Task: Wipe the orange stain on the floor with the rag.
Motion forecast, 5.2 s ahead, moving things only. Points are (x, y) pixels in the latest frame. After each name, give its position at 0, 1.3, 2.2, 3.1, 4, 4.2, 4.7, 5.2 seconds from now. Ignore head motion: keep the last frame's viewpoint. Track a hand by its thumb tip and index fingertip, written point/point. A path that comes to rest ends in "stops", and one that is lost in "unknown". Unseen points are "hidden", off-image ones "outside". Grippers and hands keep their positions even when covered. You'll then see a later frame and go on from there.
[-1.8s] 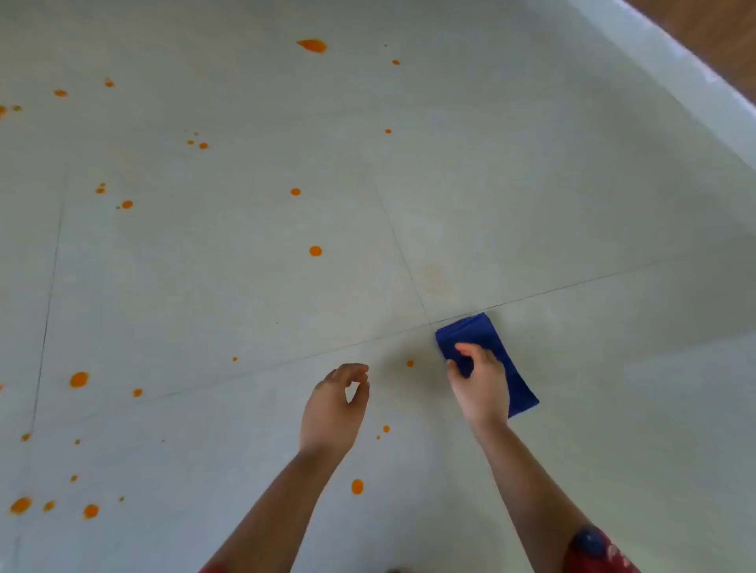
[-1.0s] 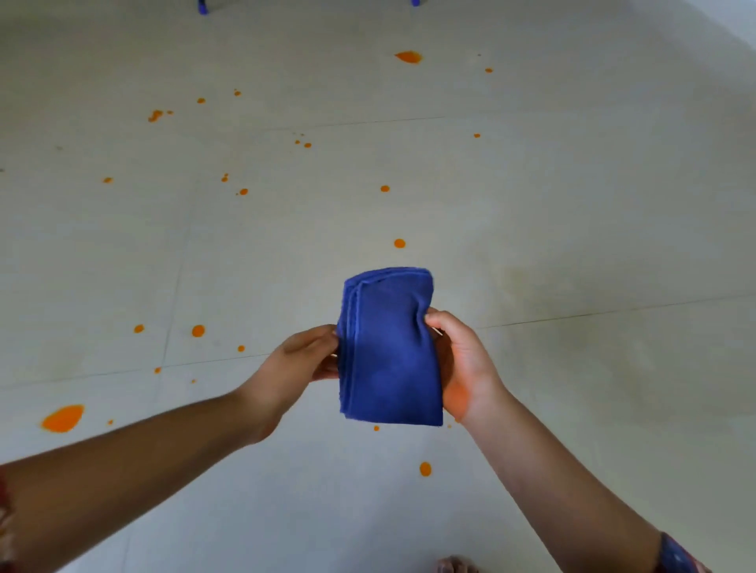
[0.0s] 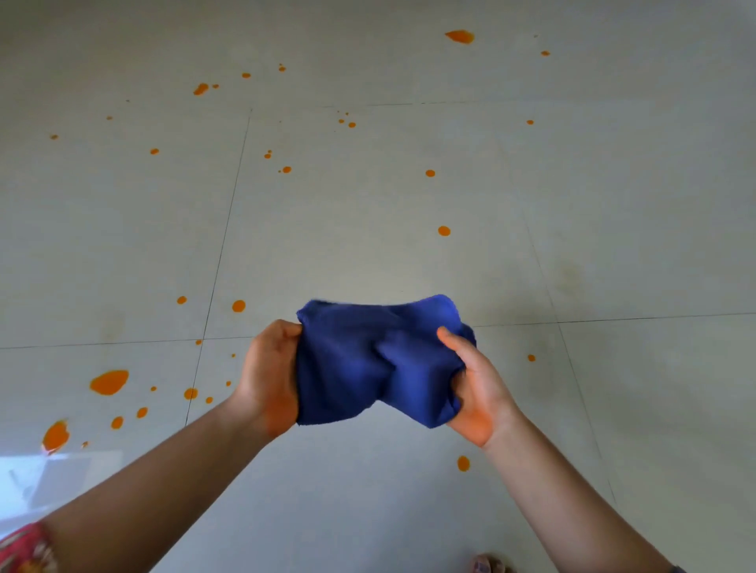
blue rag: (382, 359) (549, 416) (543, 440) (488, 467) (526, 485) (495, 441) (436, 433) (377, 420)
left hand: (311, 335)/(313, 350) (397, 404)/(385, 364) (387, 402)/(377, 365) (370, 396)/(368, 359) (385, 437)/(392, 398) (381, 447)/(387, 403) (264, 504)/(271, 439) (185, 505)/(161, 467)
right hand: (436, 327)/(409, 326) (531, 388)/(538, 365) (511, 430)/(493, 394) (463, 478)/(432, 453) (497, 506)/(466, 478) (458, 448)/(443, 409) (419, 459)/(384, 438) (354, 453)/(316, 442)

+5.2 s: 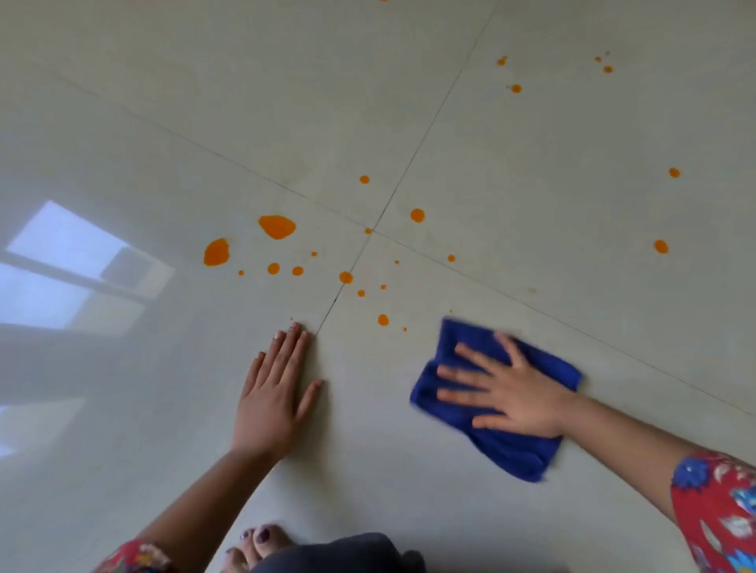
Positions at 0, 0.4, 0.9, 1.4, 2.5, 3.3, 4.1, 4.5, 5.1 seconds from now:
blue rag: (497, 396) (448, 384) (422, 298) (365, 285) (281, 311) (277, 199) (309, 188) (264, 224) (318, 207)
left hand: (316, 378)/(302, 331) (315, 377)/(301, 333) (231, 349)/(211, 315) (233, 352)/(214, 316) (160, 307)/(140, 276) (171, 307)/(157, 273) (153, 250)/(134, 220) stops
right hand: (471, 416)/(438, 386) (423, 397)/(396, 368) (392, 299)/(379, 268) (331, 289)/(319, 256) (243, 318)/(230, 282) (241, 191)/(243, 165) (274, 183)/(275, 159) (233, 231)/(216, 205) (290, 211)/(275, 187)

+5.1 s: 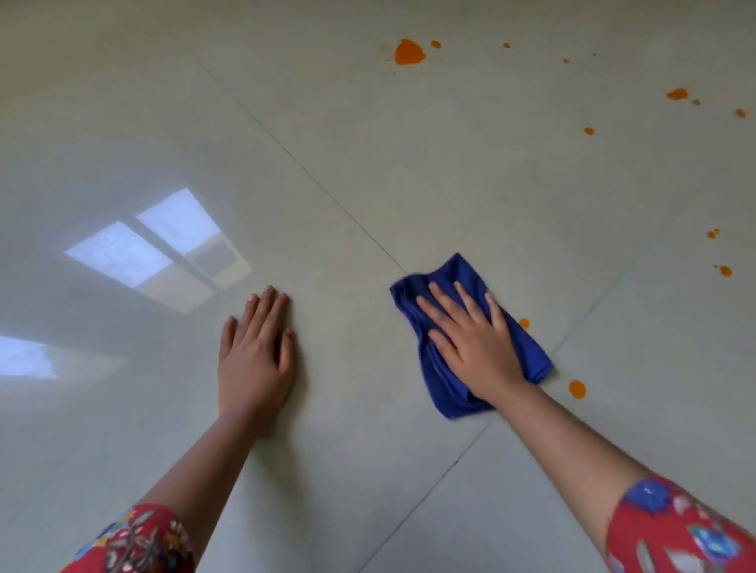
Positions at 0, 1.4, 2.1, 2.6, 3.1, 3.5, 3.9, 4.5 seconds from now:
blue rag: (468, 337) (621, 404) (593, 518) outside (715, 565) outside outside outside
left hand: (286, 331)/(282, 292) (451, 404)/(438, 344) (491, 415)/(490, 359) (558, 511)/(563, 426) (543, 500)/(554, 435) (585, 492)/(576, 443) (689, 473)/(686, 435) outside
right hand: (436, 330)/(428, 296) (586, 381)/(586, 342) (552, 504)/(543, 453) (622, 560)/(622, 506) (689, 527)/(678, 484) outside outside outside

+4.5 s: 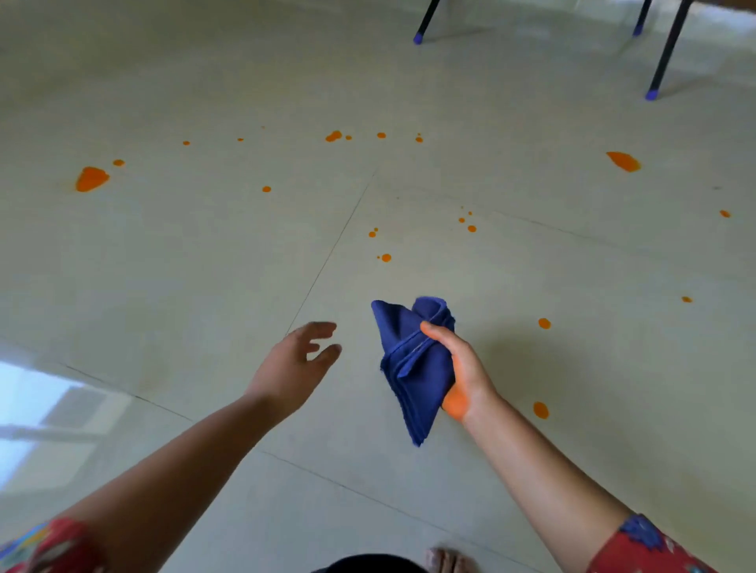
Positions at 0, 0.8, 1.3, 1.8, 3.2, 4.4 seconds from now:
blue rag: (416, 360) (578, 382) (526, 427) (509, 369) (509, 307) (492, 239)
left hand: (337, 342)/(337, 321) (445, 342)/(445, 327) (440, 354)/(452, 321) (446, 356)/(444, 313) (433, 355)/(440, 319) (351, 283)/(343, 256)
right hand: (416, 327)/(402, 328) (618, 406)/(600, 381) (509, 420)/(533, 398) (488, 366)/(511, 341) (485, 290)/(499, 274) (469, 221)/(482, 208)

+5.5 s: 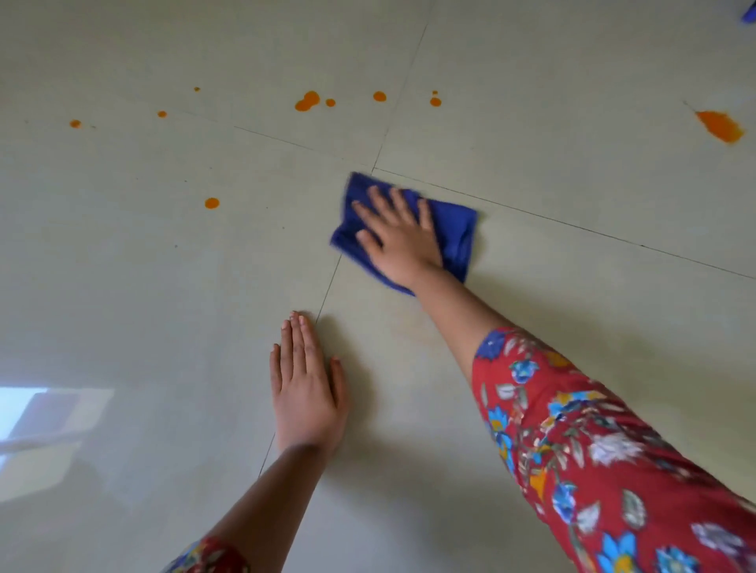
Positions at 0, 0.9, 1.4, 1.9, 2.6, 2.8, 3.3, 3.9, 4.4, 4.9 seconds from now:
blue rag: (404, 234) (486, 285) (527, 367) (523, 405) (432, 500) (410, 434) (223, 306) (60, 314) outside outside
left hand: (328, 358)/(299, 321) (314, 358)/(297, 319) (315, 385)/(318, 338) (290, 484)/(301, 438) (327, 425)/(353, 426) (383, 355)/(381, 366) (143, 253)/(169, 250) outside/(18, 220) outside outside
right hand: (360, 231)/(357, 200) (447, 273)/(443, 243) (479, 351)/(480, 312) (477, 391)/(470, 362) (409, 527)/(429, 489) (424, 356)/(364, 385) (293, 232)/(258, 228) (58, 240)/(61, 238) outside/(47, 349) outside

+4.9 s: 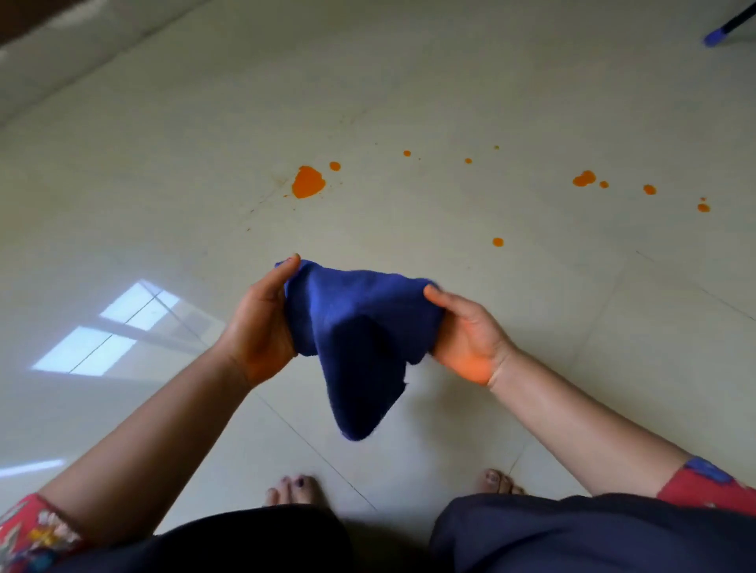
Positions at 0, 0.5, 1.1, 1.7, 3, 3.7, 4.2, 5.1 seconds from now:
blue rag: (360, 334) (372, 327) (288, 338) (236, 336) (79, 221) (225, 197) (233, 226) (303, 247)
left hand: (306, 258)/(328, 270) (339, 338)/(315, 261) (206, 312)/(208, 306) (114, 337)/(101, 322) (108, 311)/(74, 303) (116, 304)/(97, 285) (118, 305)/(101, 285) (213, 218)/(201, 199)
right hand: (414, 293)/(395, 286) (416, 314)/(405, 276) (335, 283)/(325, 273) (212, 358)/(187, 347) (41, 231)/(29, 216) (193, 196)/(199, 173) (205, 226)/(206, 205) (282, 255)/(267, 230)

